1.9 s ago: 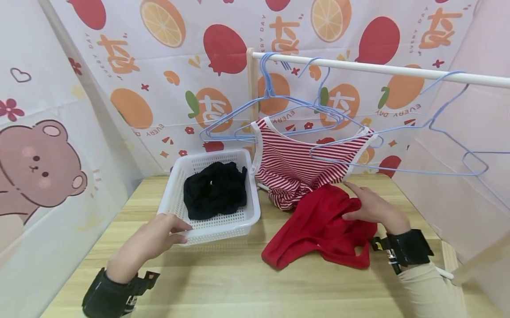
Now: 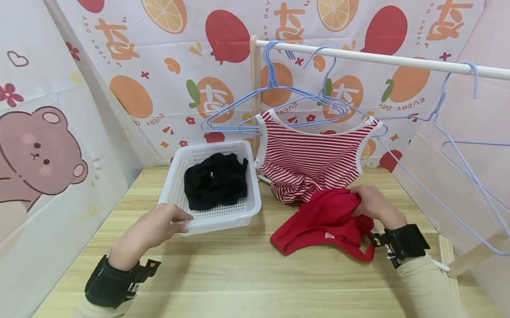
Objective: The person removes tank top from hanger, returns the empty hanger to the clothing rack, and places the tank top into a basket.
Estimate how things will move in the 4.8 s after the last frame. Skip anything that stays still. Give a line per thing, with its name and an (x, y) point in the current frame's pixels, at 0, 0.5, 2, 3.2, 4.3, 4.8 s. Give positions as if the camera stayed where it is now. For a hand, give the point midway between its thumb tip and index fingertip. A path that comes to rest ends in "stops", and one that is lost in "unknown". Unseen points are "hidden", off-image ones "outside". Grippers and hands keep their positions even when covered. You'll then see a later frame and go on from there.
red tank top: (327, 221) (339, 220) (329, 211) (306, 196) (291, 180) (279, 164)
right hand: (336, 210) (352, 205) (337, 198) (313, 179) (296, 153) (285, 136)

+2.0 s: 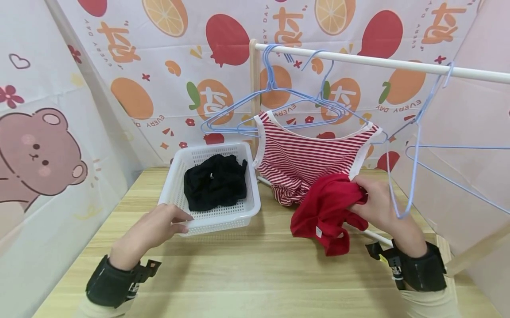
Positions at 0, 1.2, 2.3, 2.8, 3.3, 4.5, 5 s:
red tank top: (327, 210) (304, 195) (290, 179) (278, 163) (258, 147) (222, 130) (211, 133)
right hand: (335, 198) (311, 179) (294, 153) (283, 136) (267, 118) (222, 92) (206, 94)

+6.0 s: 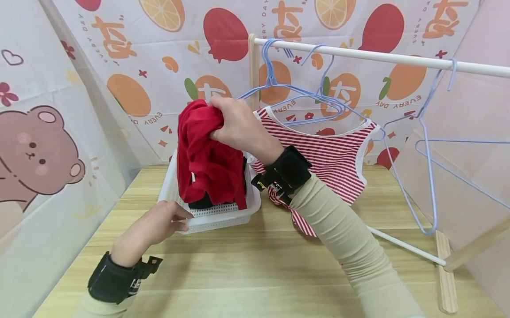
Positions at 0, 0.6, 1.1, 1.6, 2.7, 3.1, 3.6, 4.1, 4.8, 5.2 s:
red tank top: (209, 159) (215, 174) (217, 179) (219, 182) (218, 189) (218, 191) (217, 193) (214, 195) (210, 198) (210, 200)
right hand: (194, 123) (197, 141) (199, 150) (202, 155) (206, 168) (205, 173) (206, 181) (204, 186) (202, 193) (201, 195)

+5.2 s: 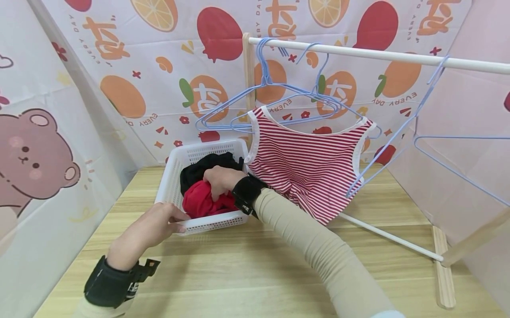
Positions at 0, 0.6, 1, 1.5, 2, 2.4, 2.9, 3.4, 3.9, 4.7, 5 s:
right hand: (198, 196) (194, 190) (195, 181) (200, 175) (207, 164) (225, 151) (247, 136) (276, 115) (296, 97) (299, 96) (301, 99)

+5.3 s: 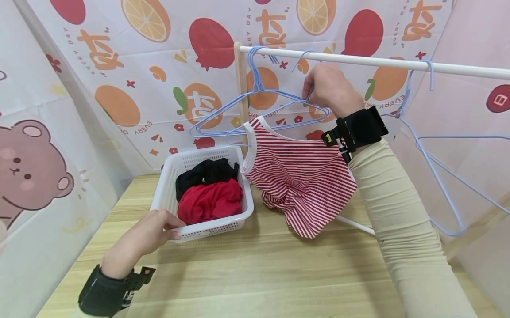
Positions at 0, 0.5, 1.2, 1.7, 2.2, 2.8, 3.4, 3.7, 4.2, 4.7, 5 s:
red and white striped tank top: (300, 174) (299, 169) (299, 161) (302, 171) (303, 179) (304, 188) (304, 195) (303, 196) (302, 198) (305, 199) (306, 200)
light blue wire hanger: (308, 99) (310, 92) (312, 83) (312, 97) (310, 114) (309, 132) (311, 145) (311, 154) (313, 166) (321, 172) (326, 175)
right hand: (295, 100) (296, 88) (300, 79) (298, 93) (294, 112) (293, 131) (297, 145) (298, 153) (300, 165) (306, 172) (310, 176)

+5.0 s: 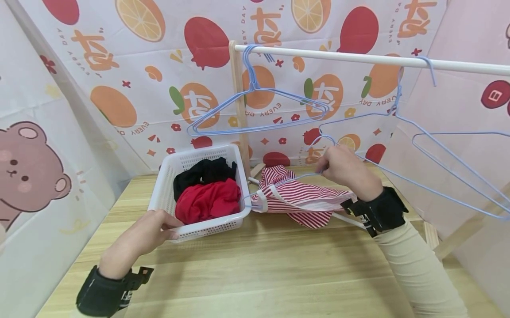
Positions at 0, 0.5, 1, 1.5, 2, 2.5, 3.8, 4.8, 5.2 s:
light blue wire hanger: (322, 173) (327, 176) (330, 180) (330, 185) (331, 188) stops
left hand: (165, 236) (165, 237) (165, 237) (166, 237) (166, 237) (166, 236) (234, 214) (264, 211) (270, 214)
right hand: (307, 174) (313, 176) (315, 180) (315, 185) (317, 190) stops

